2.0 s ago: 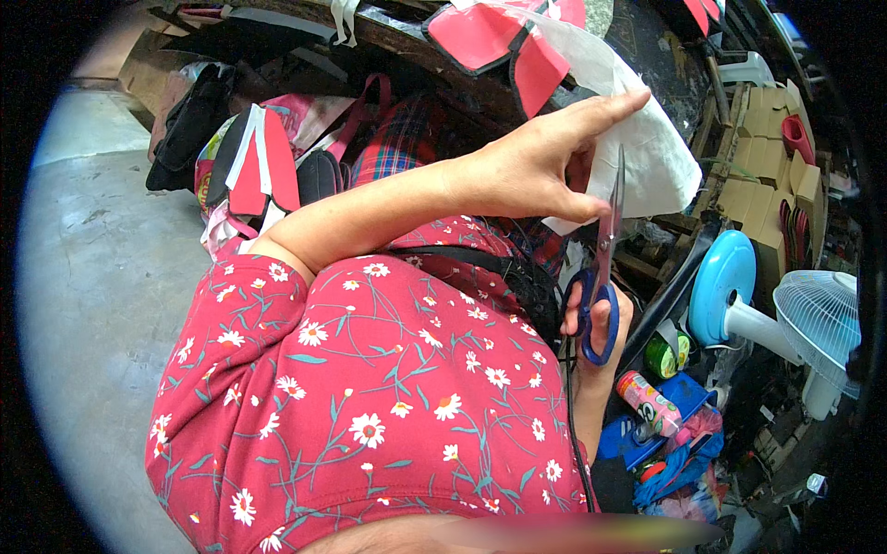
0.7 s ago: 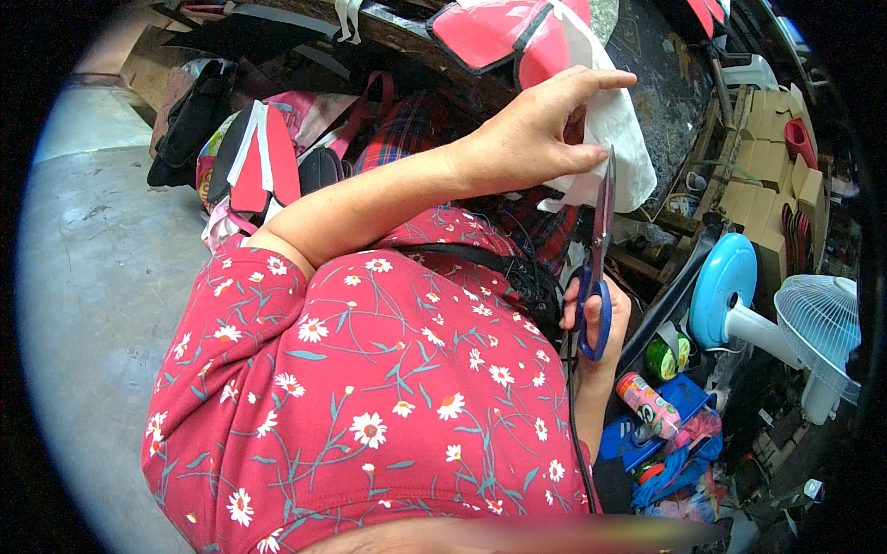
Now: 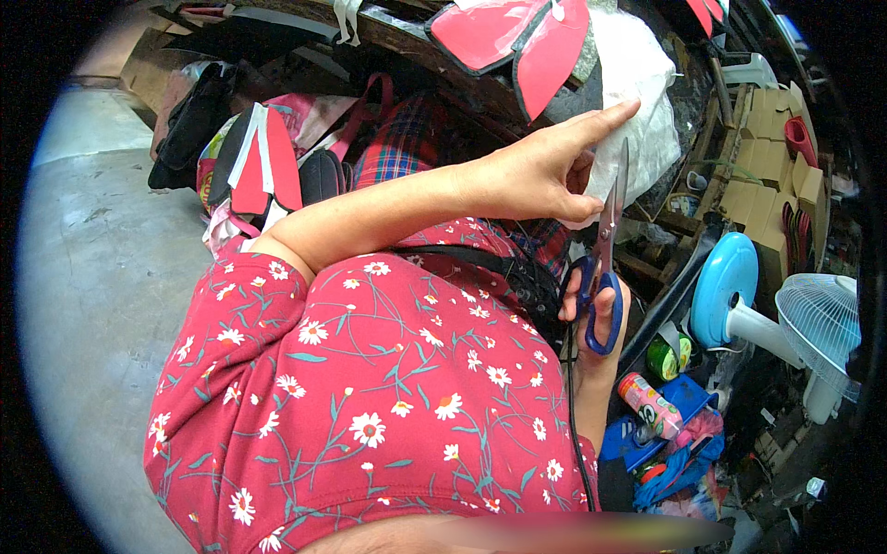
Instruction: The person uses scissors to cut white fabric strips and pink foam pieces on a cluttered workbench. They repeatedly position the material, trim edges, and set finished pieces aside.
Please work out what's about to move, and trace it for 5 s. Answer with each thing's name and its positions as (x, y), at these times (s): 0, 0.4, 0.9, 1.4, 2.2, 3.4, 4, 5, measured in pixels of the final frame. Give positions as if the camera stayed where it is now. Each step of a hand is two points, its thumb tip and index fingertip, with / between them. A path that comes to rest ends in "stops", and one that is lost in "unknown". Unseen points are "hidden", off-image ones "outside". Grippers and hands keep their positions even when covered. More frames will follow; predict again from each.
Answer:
blue-handled scissors: (606, 252) (594, 250) (599, 243) (599, 240) (600, 233) (619, 202) (696, 77) (613, 162)
white fabric sheet: (638, 118) (625, 129) (619, 135) (612, 141) (615, 147) (618, 115) (616, 120) (622, 80)
left hand: (596, 209)/(633, 102) (601, 159)/(613, 75) (603, 177)/(617, 81) (588, 166)/(606, 66) (598, 155)/(613, 62) (600, 170)/(624, 68) (677, 56)/outside (488, 103)/(566, 76)
right hand: (610, 294)/(569, 283) (592, 284)/(566, 285) (604, 277)/(570, 276) (607, 282)/(567, 275) (596, 270)/(571, 267) (625, 229)/(588, 226) (695, 80)/(663, 85) (597, 203)/(603, 202)

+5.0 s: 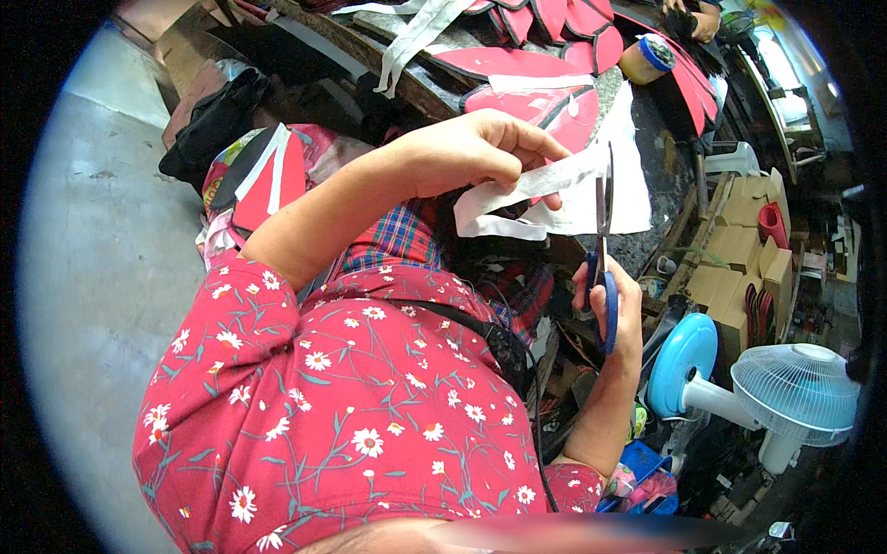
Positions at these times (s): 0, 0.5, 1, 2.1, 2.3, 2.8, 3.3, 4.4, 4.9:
blue-handled scissors: (603, 253) (535, 258) (544, 251) (642, 184) (666, 192) stops
white fabric sheet: (617, 180) (596, 184) (596, 184) (596, 184) (596, 184) (579, 197) (629, 171) (626, 159) (626, 159)
white fabric strip: (506, 191) (436, 200) (436, 189) (410, 140) (401, 128) (398, 146) (414, 156) (546, 197) (565, 310)
left hand: (509, 188)/(574, 174) (423, 204)/(496, 178) (410, 197)/(493, 173) (407, 137)/(432, 106) (396, 125)/(410, 73) (393, 143)/(409, 105) (409, 150)/(426, 130) (521, 116)/(529, 117) (543, 294)/(548, 294)
right hand: (578, 283)/(582, 281) (536, 292)/(537, 304) (561, 292)/(544, 290) (644, 199)/(665, 196) (649, 172)/(668, 156) (603, 112)/(613, 95) (645, 175)/(669, 162) (541, 214)/(564, 202) (562, 237)/(524, 194)

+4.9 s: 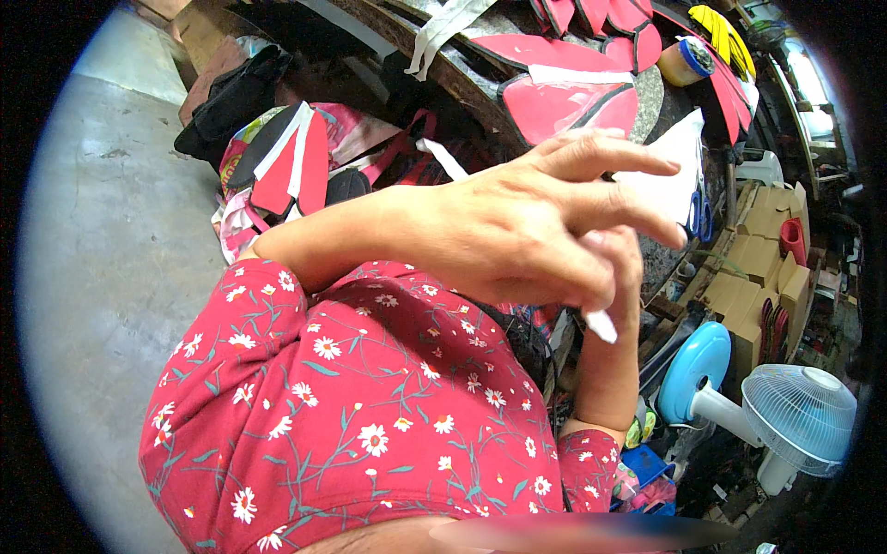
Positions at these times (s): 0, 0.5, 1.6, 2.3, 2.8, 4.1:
white fabric strip: (596, 319) (559, 282) (661, 300) (634, 176) (626, 179) (648, 167)
pink foam piece with black edges: (571, 100) (571, 100) (635, 123) (593, 107) (590, 103) (594, 91)
left hand: (576, 302)/(582, 302) (542, 255)/(545, 249) (585, 129)/(623, 106) (553, 124)/(564, 113) (563, 138)/(583, 114) (609, 150)/(622, 122)
right hand: (598, 241)/(560, 192) (596, 270)/(615, 239) (691, 270)/(711, 262) (624, 123)/(635, 110) (614, 115)/(620, 100) (648, 120)/(659, 115)

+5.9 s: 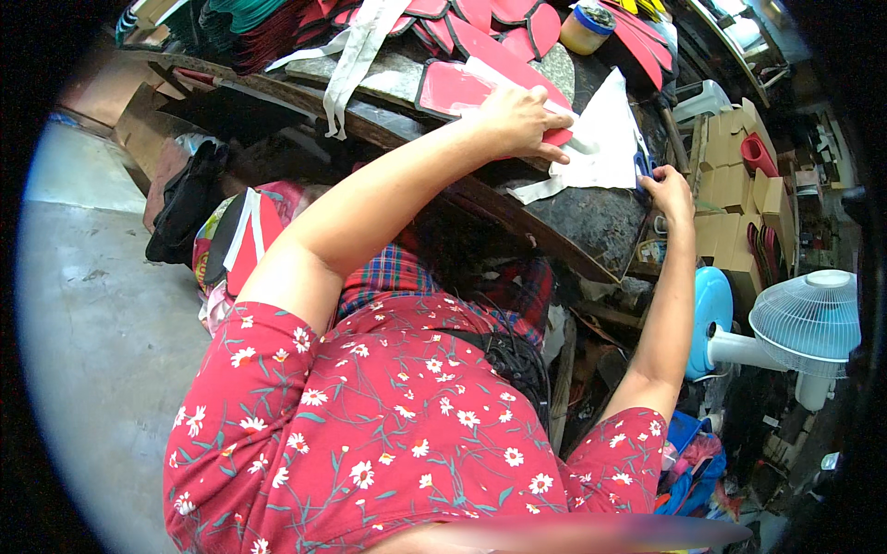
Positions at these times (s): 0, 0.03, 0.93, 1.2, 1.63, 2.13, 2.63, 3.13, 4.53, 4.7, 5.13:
blue-handled scissors: (642, 157) (642, 156) (601, 190) (595, 187) (591, 183) (615, 151) (625, 131) (605, 135) stops
white fabric strip: (571, 159) (569, 159) (569, 152) (569, 151) (555, 193) stops
pink foam piece with black edges: (492, 86) (490, 85) (494, 96) (494, 95) (492, 95) (492, 95) (533, 81) (540, 17) (251, 183) (250, 242) (252, 252)
left hand: (564, 164)/(571, 120) (563, 165)/(572, 120) (500, 144)/(502, 132) (502, 143)/(503, 133) (501, 146)/(501, 132) (500, 151)/(503, 129) (496, 127)/(512, 102) (496, 78)/(493, 49) (217, 172)/(224, 133) (227, 206)/(232, 183) (337, 182)/(351, 155)
right hand: (643, 180)/(658, 170) (644, 179)/(658, 170) (587, 198)/(615, 216) (582, 186)/(602, 207) (580, 176)/(586, 202) (607, 148)/(608, 171) (612, 146)/(638, 147) (616, 142)/(652, 130) (628, 175)/(659, 155) (626, 177)/(657, 155) (621, 175)/(650, 152)

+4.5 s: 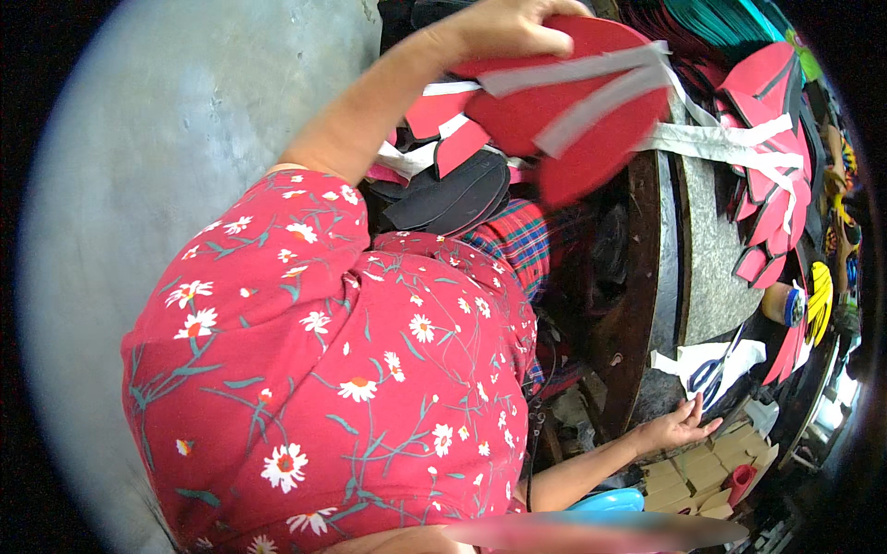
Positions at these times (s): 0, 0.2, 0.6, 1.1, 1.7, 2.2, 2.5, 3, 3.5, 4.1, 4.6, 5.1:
blue-handled scissors: (717, 367) (717, 367) (717, 367) (723, 366) (733, 398) (744, 409) stops
white fabric strip: (668, 364) (668, 364) (668, 364) (673, 357) (673, 355) (675, 338) (662, 363) (681, 354) (691, 421) (624, 491) (611, 493) (627, 488)
pink foam piece with black edges: (575, 97) (475, 103) (481, 111) stops
pink foam piece with black edges: hidden hidden (762, 253) (762, 253) (762, 253) (762, 253) (762, 253) (762, 253) (762, 253) (766, 246) (822, 268) (815, 362)
left hand: (556, 48)/(589, 37) (495, 61)/(513, 53) (584, 167)/(617, 170) (643, 349)/(650, 346) (642, 331)/(660, 338) (647, 313)/(648, 314) (651, 356)/(650, 358) (648, 336)/(645, 331) (661, 336)/(676, 332) (763, 250)/(770, 241) (831, 236)/(836, 240) (810, 305)/(817, 314)
right hand: (694, 401)/(718, 415) (691, 399)/(717, 413) (691, 395)/(718, 406) (699, 376)/(723, 370) (700, 388)/(718, 382) (675, 385)/(704, 384) (694, 379)/(713, 387) (728, 380)/(743, 396) (726, 421)/(740, 422) (653, 488)/(683, 493) (632, 495)/(657, 502) (645, 483)/(679, 498)

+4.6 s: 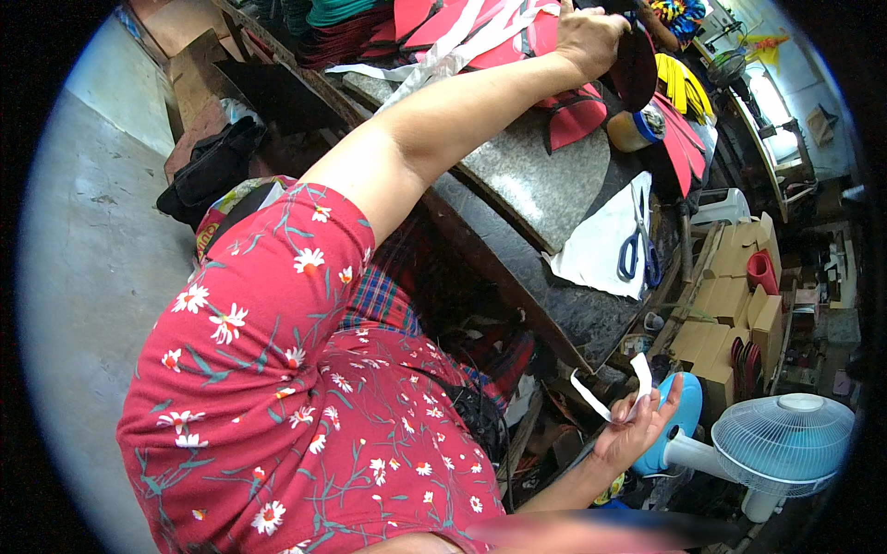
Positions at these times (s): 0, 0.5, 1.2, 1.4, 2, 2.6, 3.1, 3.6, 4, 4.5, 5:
white fabric strip: (626, 409) (633, 396) (591, 225) (554, 195) (561, 201) (559, 199) (570, 202) (579, 216) (567, 205) (585, 223) (587, 236)
pink foam piece with black edges: (631, 62) (680, 137) (553, 198) (542, 201) (546, 203) (543, 202) (556, 201) (554, 194) (545, 183) stops
left hand: (613, 31)/(622, 29) (628, 104)/(644, 102) (519, 194)/(550, 155) (522, 195)/(548, 157) (522, 200)/(541, 168) (523, 199)/(544, 166) (519, 199)/(533, 194) (541, 227)/(554, 199) (533, 223)/(535, 186) (560, 242)/(578, 206) (569, 260)/(583, 229)
right hand: (644, 395)/(679, 376) (642, 379)/(692, 358) (593, 223)/(603, 198) (553, 196)/(560, 175) (564, 202)/(565, 177) (564, 200)/(564, 176) (593, 207)/(599, 183) (593, 222)/(603, 213) (582, 213)/(591, 203) (600, 231)/(607, 224) (586, 244)/(598, 236)

